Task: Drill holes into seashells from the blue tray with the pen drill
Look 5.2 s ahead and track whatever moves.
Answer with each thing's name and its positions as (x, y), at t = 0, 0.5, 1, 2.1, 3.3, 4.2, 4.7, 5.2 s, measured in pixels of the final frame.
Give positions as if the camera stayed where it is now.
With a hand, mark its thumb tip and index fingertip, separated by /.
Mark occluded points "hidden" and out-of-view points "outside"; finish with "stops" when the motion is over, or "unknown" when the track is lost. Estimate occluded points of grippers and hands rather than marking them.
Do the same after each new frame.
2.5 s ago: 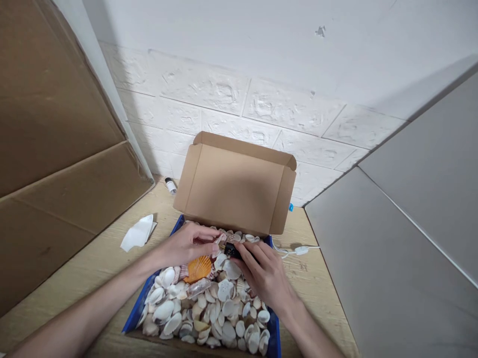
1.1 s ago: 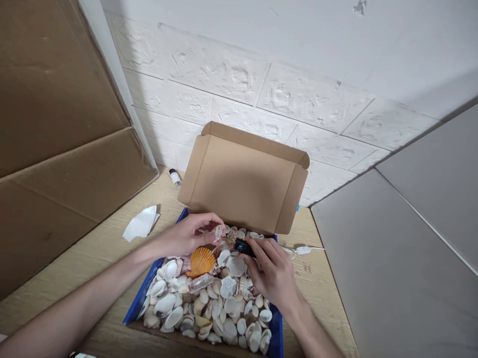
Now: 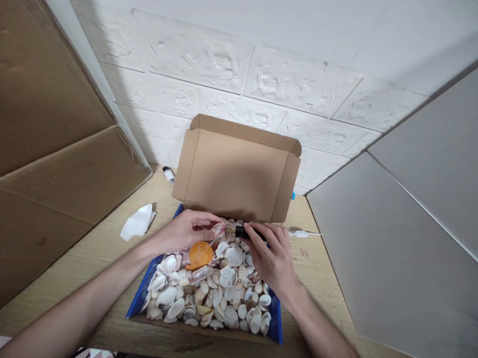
black pen drill: (246, 233) (244, 237) (243, 240) (242, 237) (240, 241) stops
right hand: (250, 238)/(242, 224) (243, 242)/(241, 227) (239, 245)/(238, 227) (249, 241)/(239, 229) (237, 247)/(237, 233) (243, 244)/(237, 230) (235, 249)/(235, 231) (242, 245)/(237, 234)

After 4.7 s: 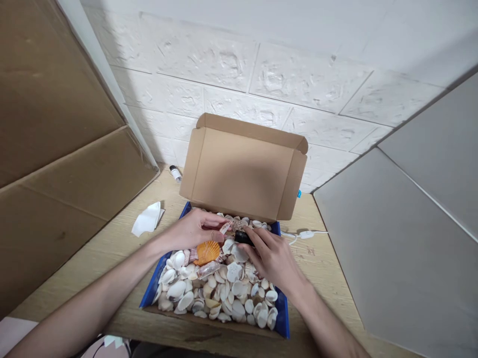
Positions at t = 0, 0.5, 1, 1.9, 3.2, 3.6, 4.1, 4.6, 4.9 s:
black pen drill: (245, 238) (244, 236) (241, 241) (242, 241) (243, 239) (244, 237) (252, 231) stops
small pink-and-white seashell: (226, 228) (225, 228) (226, 230) (227, 230) (227, 230) (226, 229) (221, 217) (223, 220) (224, 224)
left hand: (227, 237)/(235, 233) (228, 238)/(235, 230) (227, 241)/(235, 229) (228, 240)/(236, 231) (227, 239)/(235, 226) (227, 238)/(235, 227) (224, 222)/(226, 213) (226, 223)/(231, 218) (225, 229)/(233, 222)
right hand: (241, 245)/(241, 228) (249, 241)/(243, 231) (240, 248)/(240, 231) (240, 248)/(240, 231) (242, 245)/(240, 229) (244, 243)/(241, 227) (251, 235)/(251, 223) (249, 236)/(249, 223) (253, 234)/(250, 222)

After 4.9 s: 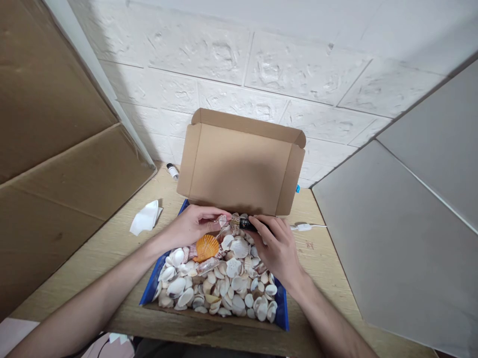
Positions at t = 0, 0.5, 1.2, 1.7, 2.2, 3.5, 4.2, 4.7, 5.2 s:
right hand: (252, 230)/(248, 218) (252, 232)/(248, 220) (246, 236)/(245, 224) (251, 233)/(246, 221) (249, 234)/(244, 220) (247, 235)/(243, 221) (247, 235)/(244, 221) (249, 234)/(244, 220) (243, 237)/(242, 222)

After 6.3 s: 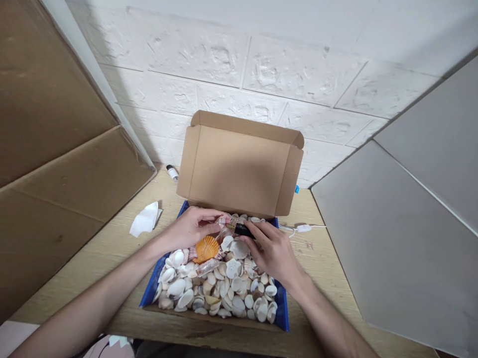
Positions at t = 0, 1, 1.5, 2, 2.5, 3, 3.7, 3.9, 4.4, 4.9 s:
right hand: (245, 238)/(241, 221) (245, 237)/(242, 222) (248, 235)/(242, 221) (245, 237)/(242, 222) (245, 236)/(242, 222) (244, 238)/(241, 222) (239, 245)/(236, 228) stops

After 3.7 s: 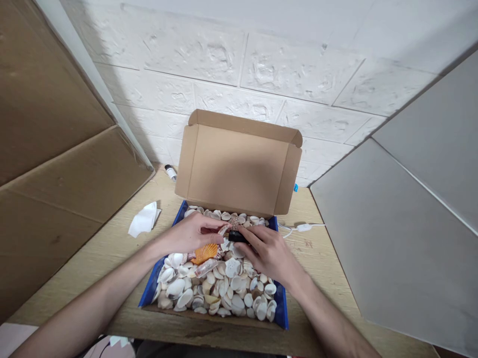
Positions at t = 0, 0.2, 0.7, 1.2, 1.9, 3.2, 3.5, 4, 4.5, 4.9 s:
right hand: (238, 244)/(235, 227) (238, 245)/(234, 226) (239, 244)/(235, 226) (238, 244)/(236, 226) (239, 241)/(238, 225) (241, 239)/(239, 223) (242, 237)/(240, 221) (241, 239)/(239, 222) (242, 238)/(242, 223) (243, 236)/(243, 221)

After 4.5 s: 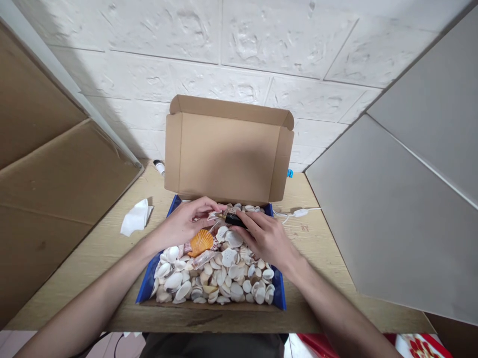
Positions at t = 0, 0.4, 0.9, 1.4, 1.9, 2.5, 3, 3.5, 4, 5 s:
left hand: (218, 218)/(221, 212) (210, 213)/(220, 208) (210, 209)/(219, 204) (216, 215)/(224, 209) (215, 217)/(223, 211) (219, 227)/(225, 222) (218, 220)/(224, 217) (214, 213)/(222, 212) stops
right hand: (235, 228)/(234, 213) (237, 227)/(236, 212) (239, 222)/(238, 209) (247, 219)/(240, 207) (241, 223)/(239, 212) (236, 229)/(233, 218) (241, 224)/(236, 212) (242, 221)/(238, 208) (243, 221)/(238, 207) (239, 223)/(238, 212)

